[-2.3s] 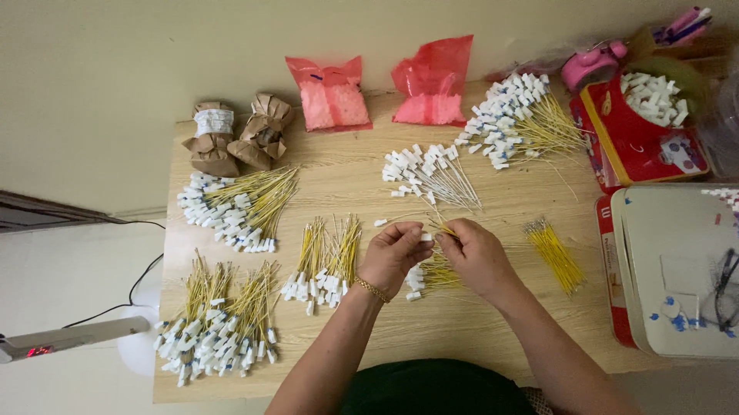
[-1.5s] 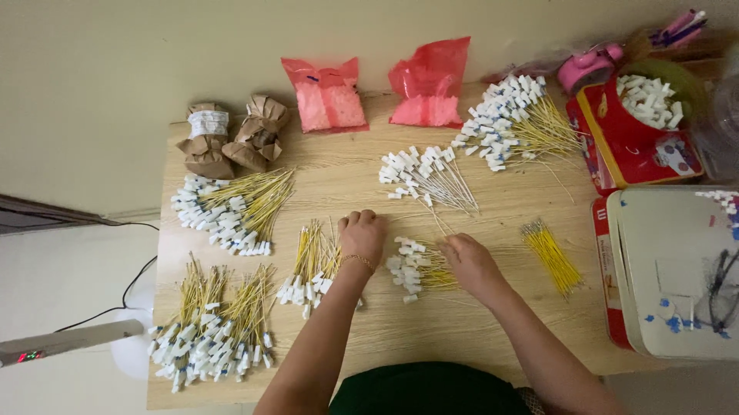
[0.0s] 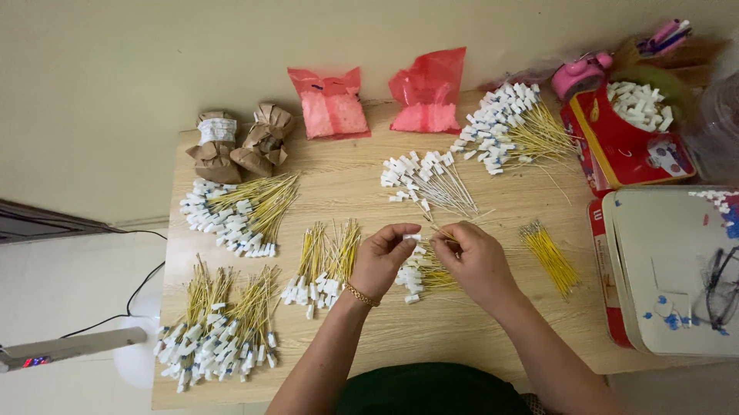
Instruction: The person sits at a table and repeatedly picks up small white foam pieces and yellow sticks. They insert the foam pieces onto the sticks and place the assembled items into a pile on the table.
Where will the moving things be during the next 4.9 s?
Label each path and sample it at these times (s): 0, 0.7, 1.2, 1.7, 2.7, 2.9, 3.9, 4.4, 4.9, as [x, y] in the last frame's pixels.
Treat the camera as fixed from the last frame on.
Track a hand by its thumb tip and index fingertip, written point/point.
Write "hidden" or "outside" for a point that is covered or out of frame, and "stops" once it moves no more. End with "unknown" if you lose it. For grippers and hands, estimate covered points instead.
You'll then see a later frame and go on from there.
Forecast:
white-tipped stick: [412, 237] [414, 239] [418, 237] [419, 238] [422, 236] [421, 237] [479, 258] [479, 258] [484, 268]
small bunch of yellow sticks: [447, 240] [450, 240] [450, 234] [446, 236] [451, 236] [450, 238] [483, 214] hidden hidden
left hand: [414, 243]/[416, 229] [414, 241]/[415, 231] [412, 237]/[415, 228] [414, 237]/[415, 229] [410, 232]/[414, 225] [410, 234]/[414, 227] [399, 245]/[400, 239] [397, 192]/[398, 186] [396, 205]/[395, 195]
right hand: [434, 245]/[439, 241] [436, 245]/[440, 241] [441, 242]/[439, 238] [443, 244]/[444, 239] [441, 241]/[447, 239] [442, 244]/[445, 241] [478, 214]/[476, 218] [479, 256]/[481, 253] [486, 283]/[487, 278]

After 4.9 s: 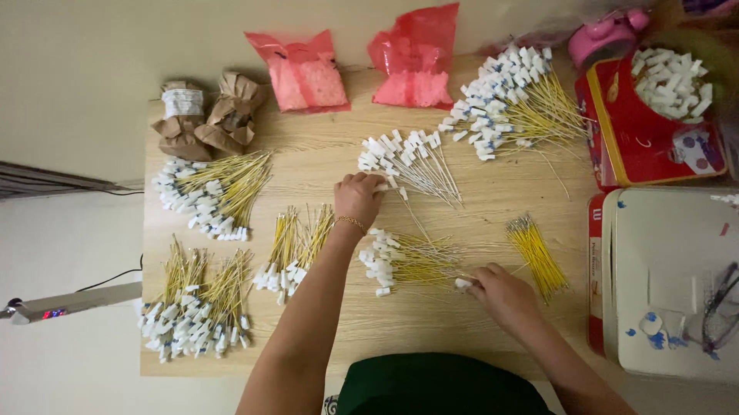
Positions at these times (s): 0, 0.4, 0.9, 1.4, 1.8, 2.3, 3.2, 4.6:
white-tipped stick: [464, 284] [398, 267] hidden hidden hidden hidden hidden hidden
white-tipped stick: [381, 188] [349, 221] [342, 262] [370, 288] [379, 294] [373, 292] [378, 297] hidden
small bunch of yellow sticks: hidden hidden hidden [385, 289] [399, 296] [398, 302] [387, 289] hidden
left hand: [383, 195]/[382, 185] [356, 226]/[354, 215] [345, 264]/[348, 256] [371, 295]/[370, 287] [376, 296]/[379, 289] [364, 292]/[369, 283] [370, 292]/[375, 287] [364, 192]/[366, 188]
right hand: [472, 291]/[475, 283] [415, 268]/[425, 265] [375, 277]/[377, 279] [385, 302]/[388, 303] [389, 307]/[388, 301] [384, 309]/[386, 302] [389, 304]/[389, 305] [418, 259]/[415, 254]

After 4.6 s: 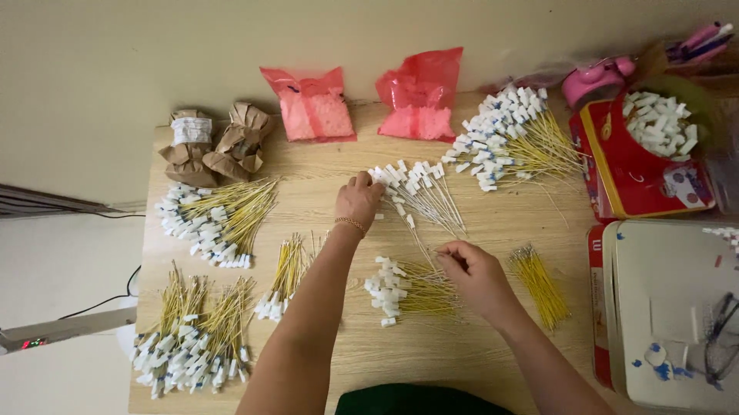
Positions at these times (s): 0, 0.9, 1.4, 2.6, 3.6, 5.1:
white-tipped stick: hidden [380, 273] [381, 286] [405, 283] hidden hidden
small bunch of yellow sticks: hidden [413, 280] [401, 290] hidden hidden hidden
left hand: [378, 196]/[380, 193] [379, 279]/[378, 265] [377, 286]/[379, 272] [399, 284]/[400, 274] [408, 207]/[407, 208] [379, 282]/[381, 266]
right hand: [440, 262]/[436, 257] [405, 284]/[404, 280] [397, 295]/[391, 288] [421, 290]/[421, 290] [512, 250]/[521, 253] [410, 295]/[414, 294]

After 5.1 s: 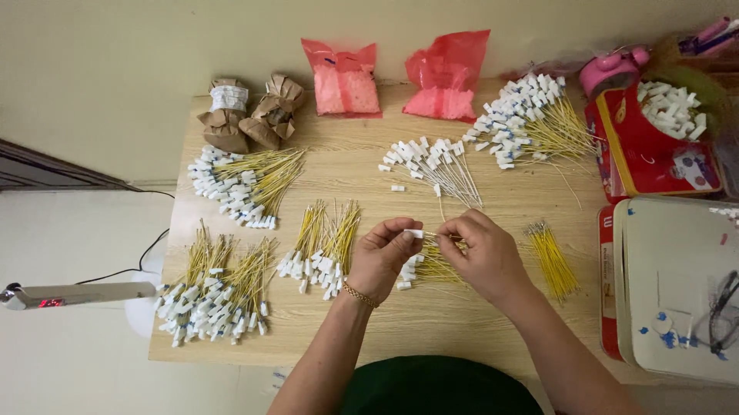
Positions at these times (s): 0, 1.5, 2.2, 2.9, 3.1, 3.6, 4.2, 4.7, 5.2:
white-tipped stick: [439, 194] [439, 194] [432, 201] [423, 212] [415, 221] [414, 232] [425, 227] [431, 230] [437, 233]
small bunch of yellow sticks: hidden hidden hidden [535, 201] [499, 209] [474, 223] [471, 223] [464, 229] [463, 228]
left hand: [408, 233]/[409, 220] [413, 240]/[413, 234] [440, 194]/[440, 194] [446, 201]/[450, 194] [440, 208]/[442, 201] [434, 228]/[434, 215] [417, 224]/[419, 213] [420, 227]/[424, 217] [428, 232]/[430, 225]
right hand: [440, 239]/[444, 239] [528, 239]/[532, 236] [568, 233]/[574, 231] [532, 204]/[527, 207] [491, 217]/[486, 217] [459, 237]/[457, 230] [457, 234]/[454, 235] [449, 243]/[451, 243] [451, 239]/[453, 238]

